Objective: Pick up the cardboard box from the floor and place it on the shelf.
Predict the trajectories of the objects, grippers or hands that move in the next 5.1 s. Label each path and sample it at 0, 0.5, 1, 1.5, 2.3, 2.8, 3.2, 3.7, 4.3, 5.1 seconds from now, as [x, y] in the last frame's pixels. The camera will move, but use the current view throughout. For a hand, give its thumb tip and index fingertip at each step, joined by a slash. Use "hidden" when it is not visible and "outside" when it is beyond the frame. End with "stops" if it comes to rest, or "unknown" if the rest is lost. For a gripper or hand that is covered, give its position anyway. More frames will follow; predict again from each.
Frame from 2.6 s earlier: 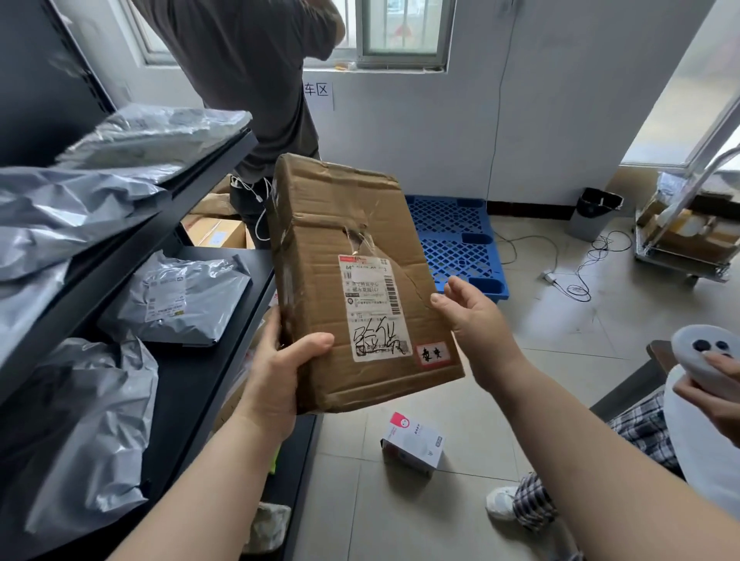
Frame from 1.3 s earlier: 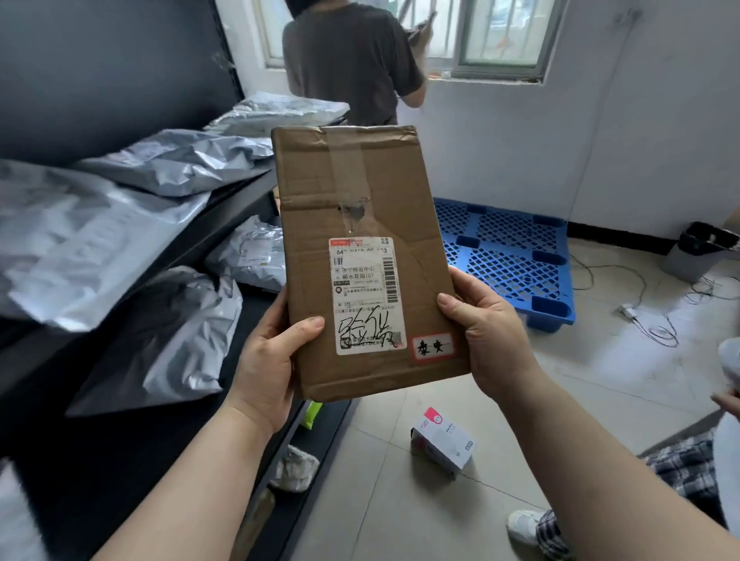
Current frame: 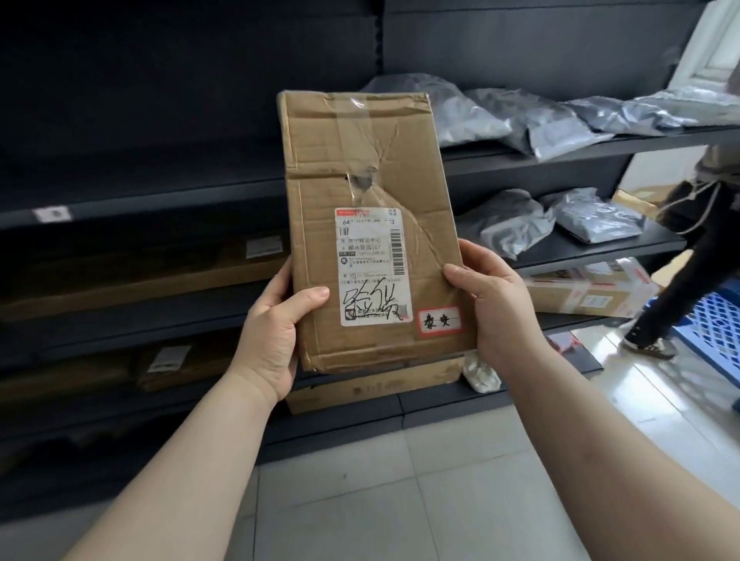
brown cardboard box: [373, 231] [212, 258] [38, 335] outside outside outside outside outside outside outside
left hand: [323, 292]/[316, 256] [155, 342]/[131, 306] outside outside outside outside outside outside outside outside
right hand: [445, 273]/[444, 244] [305, 277]/[297, 248] [163, 314]/[151, 286] outside outside outside outside outside outside outside

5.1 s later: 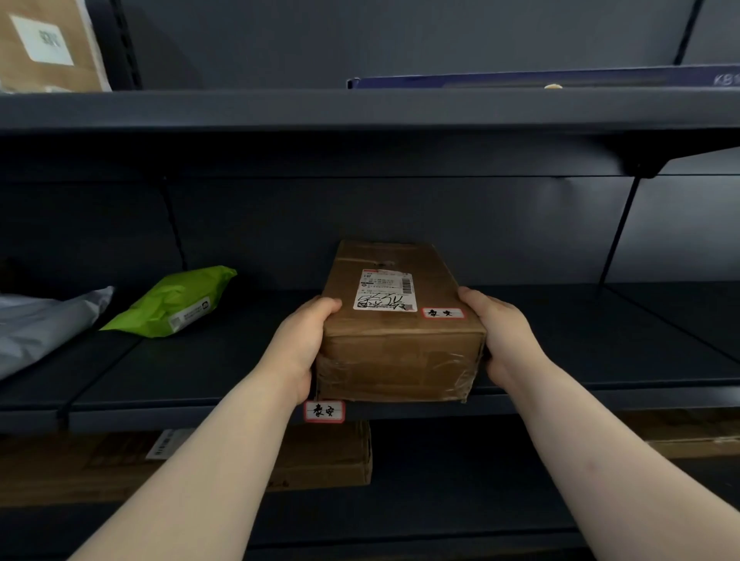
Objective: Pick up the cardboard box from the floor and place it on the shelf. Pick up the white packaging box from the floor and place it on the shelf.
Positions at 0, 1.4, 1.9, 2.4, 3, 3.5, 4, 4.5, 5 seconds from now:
brown cardboard box: [397, 320] [444, 345] hidden hidden hidden hidden hidden hidden hidden
left hand: [341, 299]/[352, 302] outside outside outside outside outside outside outside outside
right hand: [459, 287]/[451, 296] outside outside outside outside outside outside outside outside

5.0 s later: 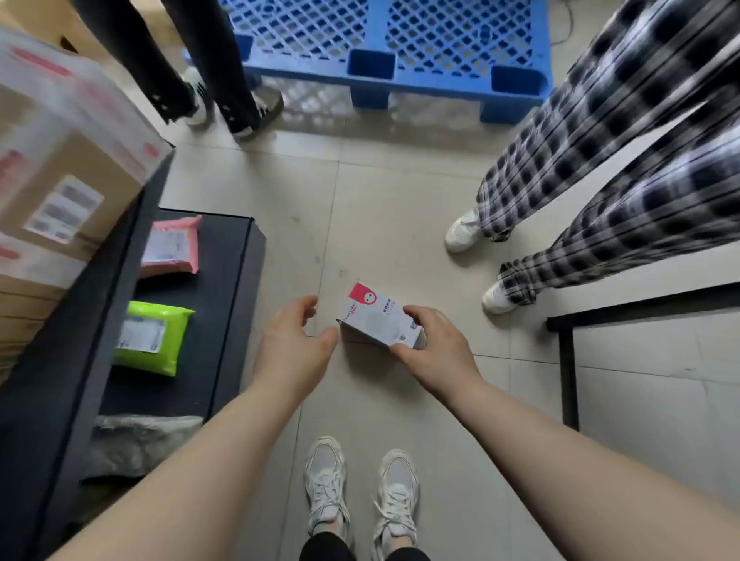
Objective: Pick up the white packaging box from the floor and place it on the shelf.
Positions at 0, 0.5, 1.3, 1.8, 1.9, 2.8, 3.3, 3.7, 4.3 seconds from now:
white and pink LED bulb box: [380, 318] [374, 316] [357, 336] [333, 324] [330, 322] [327, 288] [295, 225] [137, 78] outside
left hand: [331, 325]/[315, 294] [351, 336]/[338, 323] [378, 347]/[345, 329] [375, 350]/[301, 314] [374, 349]/[298, 311] [329, 360]/[281, 298] [105, 363]/[36, 182] unknown
right hand: [395, 344]/[403, 308] [384, 340]/[398, 312] [385, 343]/[377, 335] [384, 357]/[367, 332] [385, 359]/[365, 332] [390, 351]/[375, 319] [494, 295]/[425, 198] unknown

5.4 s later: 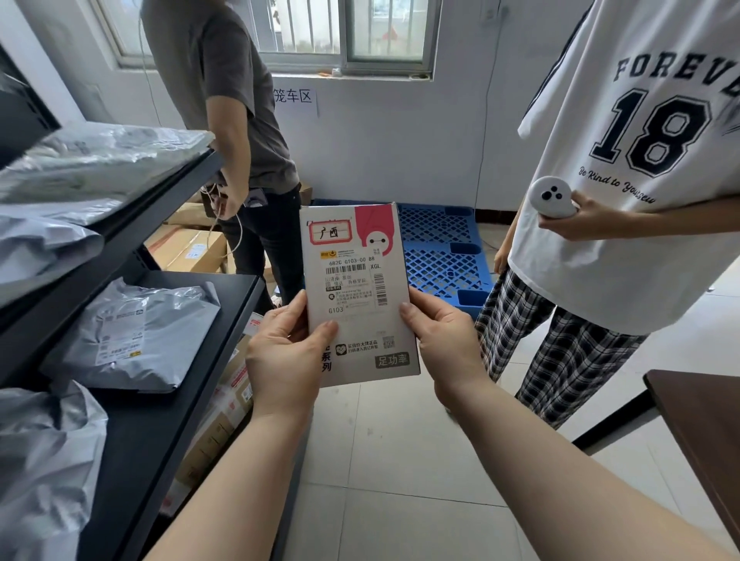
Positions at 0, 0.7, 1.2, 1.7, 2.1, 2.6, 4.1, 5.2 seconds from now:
white and pink LED bulb box: [360, 294] [264, 447] hidden hidden hidden hidden hidden hidden
left hand: [330, 326]/[302, 291] [240, 513]/[170, 489] unknown
right hand: [402, 305]/[392, 288] [329, 424]/[305, 411] outside unknown

